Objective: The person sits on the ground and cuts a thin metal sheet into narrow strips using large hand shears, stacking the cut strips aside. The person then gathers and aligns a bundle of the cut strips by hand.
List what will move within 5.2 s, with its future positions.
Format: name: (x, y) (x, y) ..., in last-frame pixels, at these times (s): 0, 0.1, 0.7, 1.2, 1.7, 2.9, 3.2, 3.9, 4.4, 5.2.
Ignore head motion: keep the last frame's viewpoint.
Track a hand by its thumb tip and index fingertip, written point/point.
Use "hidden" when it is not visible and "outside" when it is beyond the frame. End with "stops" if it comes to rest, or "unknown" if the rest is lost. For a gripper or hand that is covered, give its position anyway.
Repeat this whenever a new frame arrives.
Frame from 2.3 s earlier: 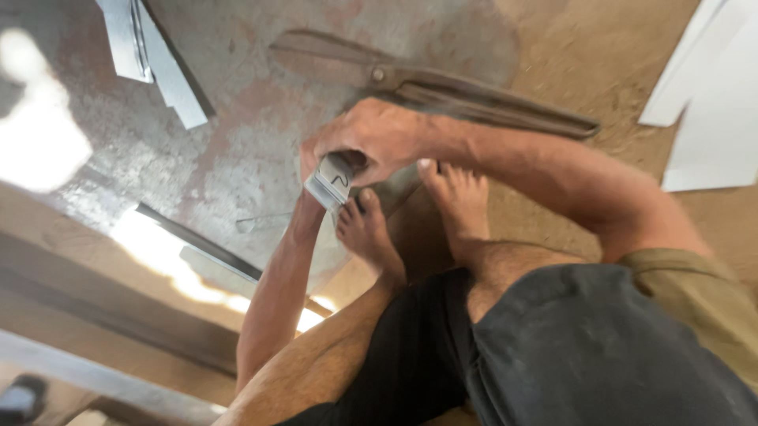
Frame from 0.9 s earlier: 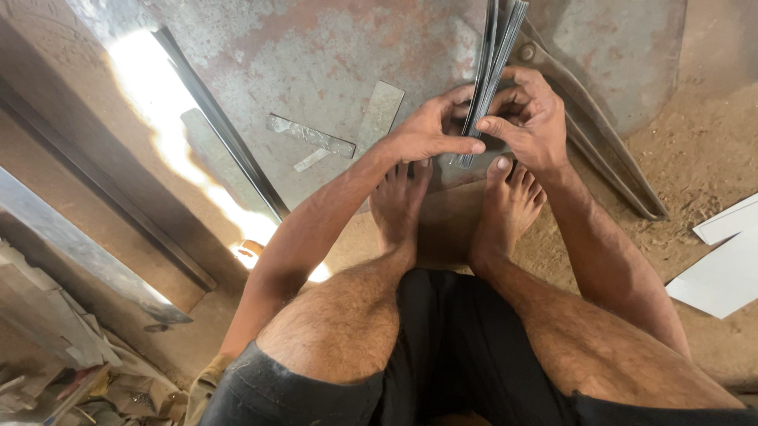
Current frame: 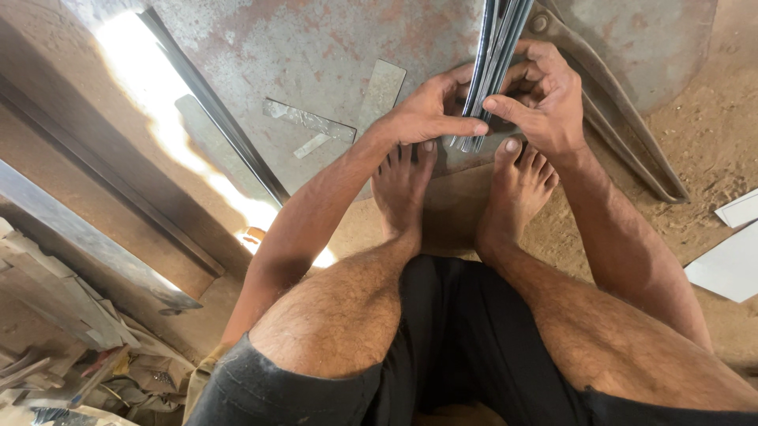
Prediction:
bundle of cut metal strips: (494, 62) (494, 63) (490, 68) (490, 74) stops
left hand: (483, 132)/(494, 74) (482, 131)/(493, 74) (484, 133)/(486, 88) (481, 133)/(483, 87) (481, 132)/(482, 92) (478, 132)/(482, 91) (477, 131)/(481, 87) (479, 133)/(483, 88) (479, 136)/(480, 85) (471, 133)/(477, 84)
right hand: (487, 100)/(507, 47) (486, 99)/(507, 45) (482, 102)/(511, 77) (488, 101)/(513, 79) (485, 100)/(512, 77) (486, 101)/(507, 85) stops

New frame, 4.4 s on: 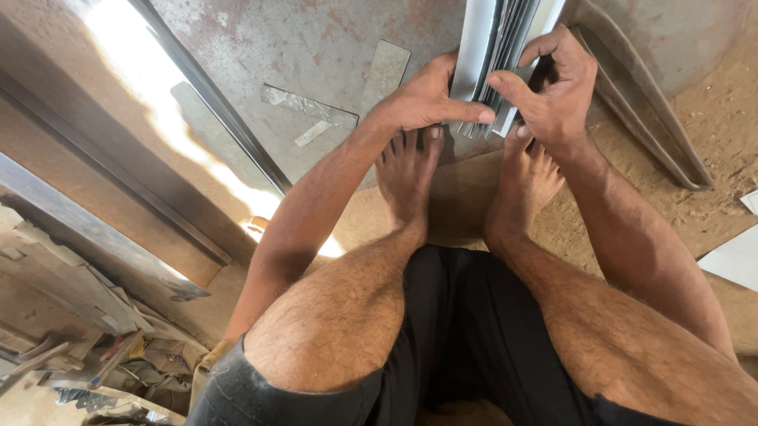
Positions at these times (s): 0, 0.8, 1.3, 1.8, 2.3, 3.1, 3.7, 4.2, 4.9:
left hand: (488, 122)/(491, 65) (480, 118)/(487, 65) (477, 115)/(484, 70) (482, 117)/(487, 78) (475, 114)/(486, 75) (489, 122)/(493, 78) (497, 122)/(493, 81) (481, 113)/(481, 85) (490, 124)/(487, 63)
right hand: (496, 77)/(522, 68) (496, 77)/(521, 67) (494, 79)/(520, 66) (493, 84)/(521, 70) (493, 82)/(521, 68) (489, 91)/(511, 69) (489, 95)/(511, 74) (487, 84)/(516, 78) (484, 91)/(511, 76)

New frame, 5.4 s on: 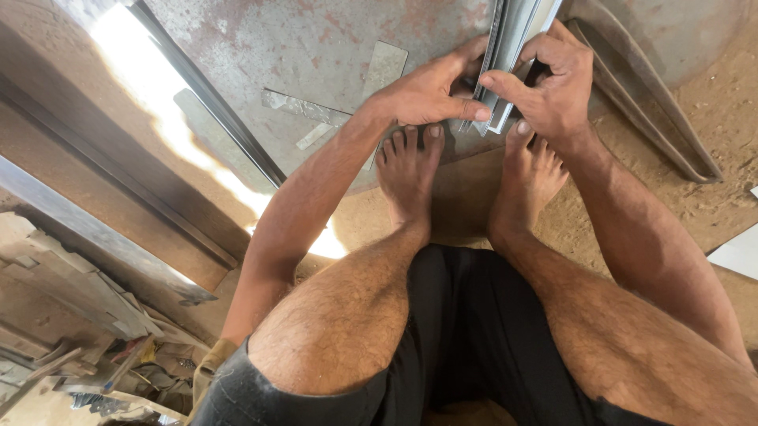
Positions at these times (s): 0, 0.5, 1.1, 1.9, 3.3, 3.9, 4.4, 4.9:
left hand: (486, 121)/(497, 38) (482, 120)/(501, 42) (473, 112)/(491, 59) (468, 107)/(482, 72) (467, 106)/(489, 75) (479, 113)/(479, 84) (494, 119)/(485, 31) (490, 120)/(500, 36)
right hand: (486, 80)/(514, 72) (488, 80)/(510, 69) (488, 79)/(510, 70) (486, 83)/(508, 66) (488, 79)/(513, 70) (512, 73)/(516, 53) (484, 83)/(508, 73) (486, 82)/(507, 72)

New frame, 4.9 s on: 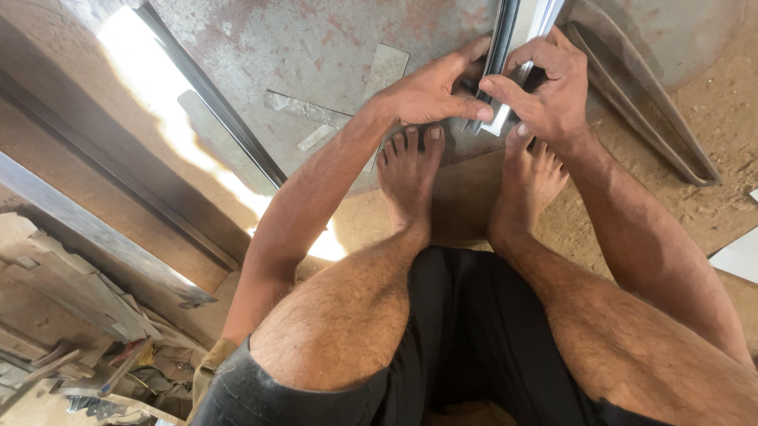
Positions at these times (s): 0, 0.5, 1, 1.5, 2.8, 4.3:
bundle of cut metal strips: (513, 53) (511, 54) (513, 53) (513, 55) (517, 36) (238, 16)
left hand: (491, 122)/(501, 40) (486, 118)/(500, 42) (489, 121)/(502, 45) (488, 119)/(504, 45) (487, 110)/(503, 41) (276, 55)/(240, 41)
right hand: (487, 85)/(507, 75) (488, 93)/(507, 72) (486, 80)/(513, 72) (490, 82)/(515, 73) (514, 68)/(568, 4) (479, 97)/(478, 76)

